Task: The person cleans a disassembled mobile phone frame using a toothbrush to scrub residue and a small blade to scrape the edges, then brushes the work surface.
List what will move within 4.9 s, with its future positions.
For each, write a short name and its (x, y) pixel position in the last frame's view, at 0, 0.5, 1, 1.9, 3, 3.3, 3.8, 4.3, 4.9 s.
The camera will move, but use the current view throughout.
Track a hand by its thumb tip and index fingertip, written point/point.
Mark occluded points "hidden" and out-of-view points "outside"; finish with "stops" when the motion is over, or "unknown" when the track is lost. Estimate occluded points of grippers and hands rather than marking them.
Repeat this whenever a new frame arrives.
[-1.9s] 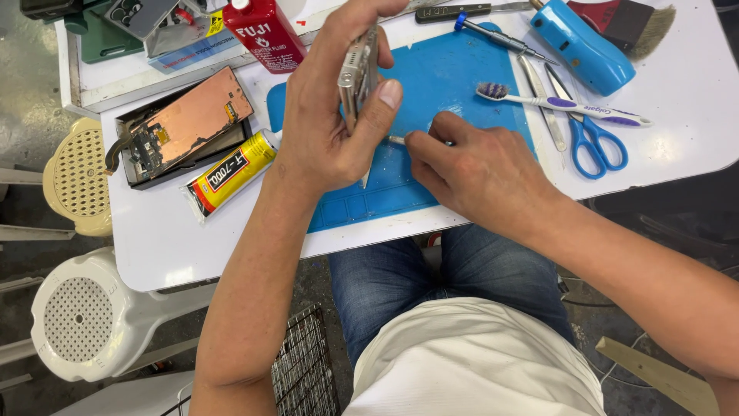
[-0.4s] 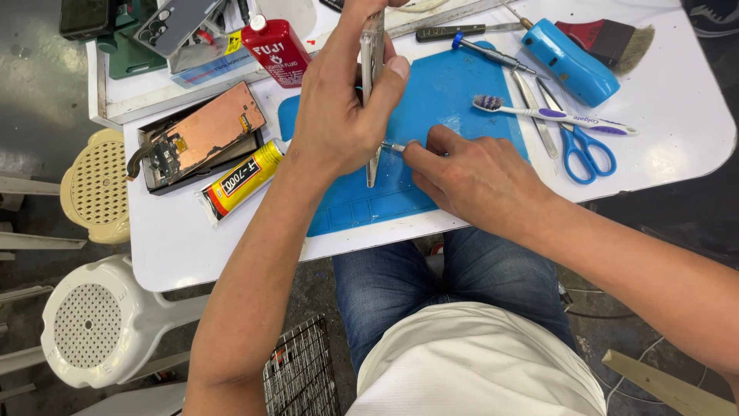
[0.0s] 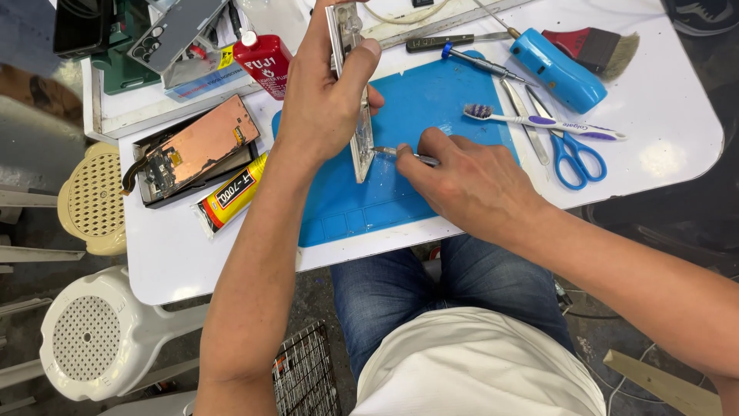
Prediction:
silver phone frame: (352, 95) (355, 98) (370, 90) (310, 393) (211, 378) (207, 377) (280, 346) (193, 390) (188, 390)
metal craft knife: (416, 157) (397, 155) (423, 156) (438, 80) hidden hidden hidden hidden hidden
white and purple toothbrush: (543, 122) (543, 122) (543, 122) hidden (270, 334) (274, 301) (280, 300) (268, 339) (268, 337)
left hand: (367, 46)/(369, 3) (375, 58)/(373, 8) (394, 74)/(394, 8) (294, 359)/(285, 346) (177, 375)/(168, 354) (184, 370)/(169, 354) (261, 325)/(256, 315) (158, 397)/(140, 387) (157, 397)/(139, 380)
right hand: (425, 165)/(410, 154) (408, 164)/(414, 158) (429, 164)/(438, 156) (449, 82)/(446, 81) (284, 317)/(284, 322) (288, 295)/(289, 296) (288, 291)/(297, 289) (280, 329)/(289, 335) (281, 327)/(286, 332)

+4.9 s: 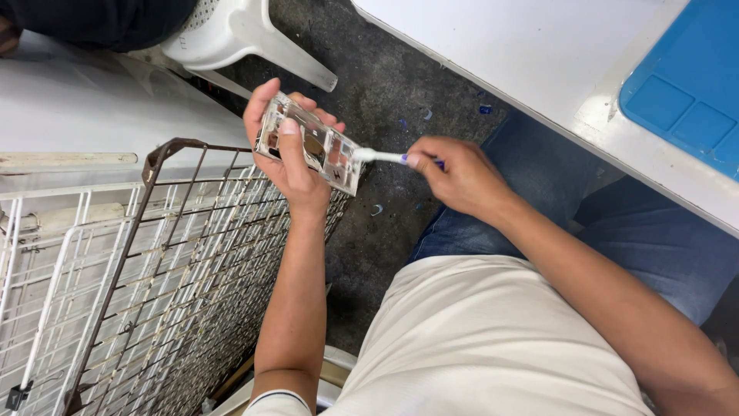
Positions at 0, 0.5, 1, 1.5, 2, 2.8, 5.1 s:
silver phone frame: (311, 143) (311, 146) (306, 148) (281, 152) (288, 157) (302, 149) (378, 240)
white and purple toothbrush: (400, 157) (406, 154) (420, 133) (416, 145) (399, 177) (392, 189) (391, 222)
left hand: (283, 124)/(271, 87) (290, 125)/(272, 85) (283, 125)/(266, 82) (250, 150)/(231, 94) (263, 152)/(250, 93) (261, 133)/(253, 87) (402, 218)/(400, 219)
right hand: (412, 157)/(411, 165) (422, 152)/(419, 156) (423, 146)/(423, 148) (431, 147)/(433, 163) (413, 174)/(410, 184) (404, 189)/(398, 201) outside

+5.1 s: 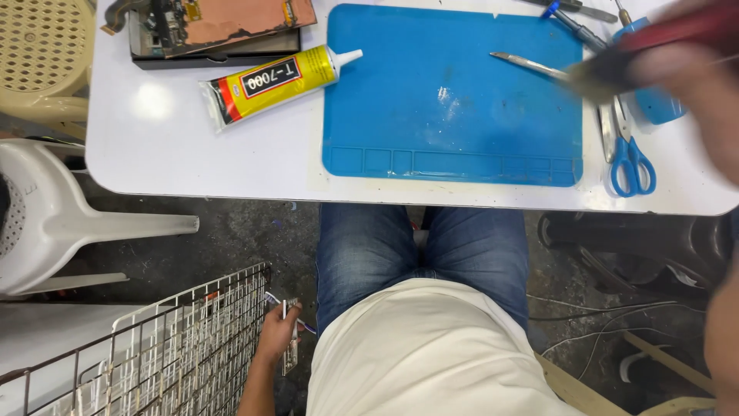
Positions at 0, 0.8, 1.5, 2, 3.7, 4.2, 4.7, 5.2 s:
red-handled paint brush: (647, 55) (556, 115) (552, 123) (661, 232) hidden hidden hidden hidden
left hand: (298, 303)/(301, 304) (302, 306)/(307, 311) (303, 310)/(308, 319) (300, 310)/(305, 320) (296, 305)/(297, 322) (296, 300)/(302, 313) (295, 300)/(301, 309) (288, 306)/(293, 312)
right hand: (587, 69)/(598, 30) (536, 123)/(527, 119) (546, 135)/(536, 136) (616, 216)/(624, 223) unknown

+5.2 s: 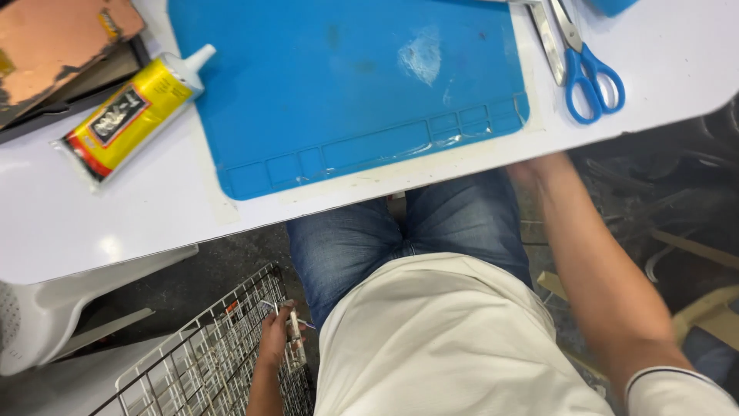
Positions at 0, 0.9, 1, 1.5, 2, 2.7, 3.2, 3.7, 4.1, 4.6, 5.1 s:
silver phone frame: (296, 335) (241, 334) (363, 236) (275, 103) outside outside (245, 1) outside outside outside outside
metal craft knife: outside outside outside outside outside outside outside (410, 75) (447, 86) (409, 82) (392, 73)
white and purple toothbrush: (286, 315) (235, 314) (381, 200) outside outside outside outside stops
left hand: (290, 304)/(299, 308) (247, 411)/(335, 231) (386, 277)/(447, 150) (241, 60)/outside outside outside outside unknown
right hand: (476, 144)/(438, 174) (466, 257)/(443, 217) (498, 268)/(484, 168) outside outside outside outside (452, 89)/(433, 66) (432, 80)/(425, 68) (402, 81)/(402, 73) (407, 79)/(403, 70)

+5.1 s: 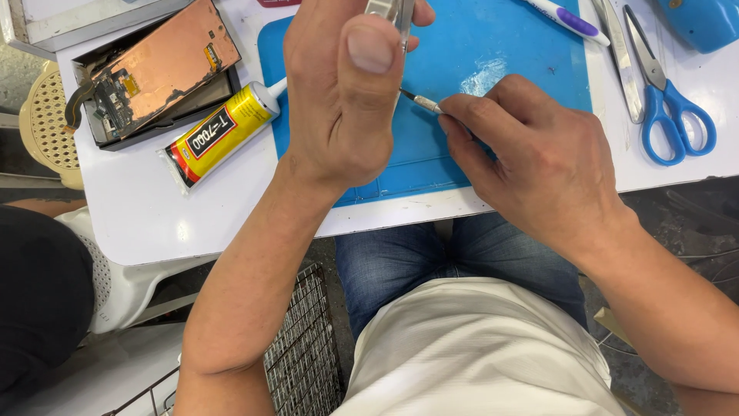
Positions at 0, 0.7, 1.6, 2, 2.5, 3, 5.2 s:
silver phone frame: (396, 29) (379, 135) (412, 59) (424, 37) (378, 147) (420, 55) (363, 146)
metal craft knife: (439, 109) (436, 104) (434, 108) (456, 118) (427, 106) (432, 104) (472, 111)
left hand: (364, 37)/(423, 23) outside/(373, 26) outside/(445, 18) (407, 31)/(453, 38) outside/(452, 24) outside/(435, 15) outside/(439, 27)

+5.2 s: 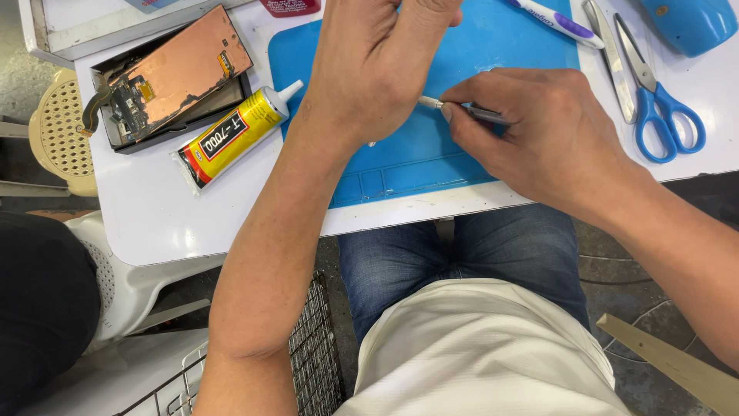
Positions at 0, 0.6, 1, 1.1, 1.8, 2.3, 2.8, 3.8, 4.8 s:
silver phone frame: (372, 142) (369, 138) (369, 137) (391, 54) (384, 56) (382, 78) (380, 57) (379, 57) (67, 340)
metal craft knife: (473, 112) (430, 104) (475, 82) (470, 81) (440, 99) (434, 105) (477, 83) (473, 88) (523, 49)
white and purple toothbrush: (554, 20) (554, 20) (554, 20) (554, 20) (554, 20) (554, 20) (554, 20) (554, 20) (350, 228)
left hand: outside/(442, 32) outside/(427, 27) outside/(420, 18) outside/(418, 16) outside/(409, 14) outside/(387, 25) outside/(413, 21) outside/(406, 15) outside/(21, 236)
right hand: (453, 111)/(444, 104) (451, 120)/(448, 103) (462, 87)/(463, 103) (453, 89)/(451, 106) (451, 104)/(463, 108) (460, 116)/(445, 101) (450, 90)/(448, 101) (458, 95)/(465, 102) outside

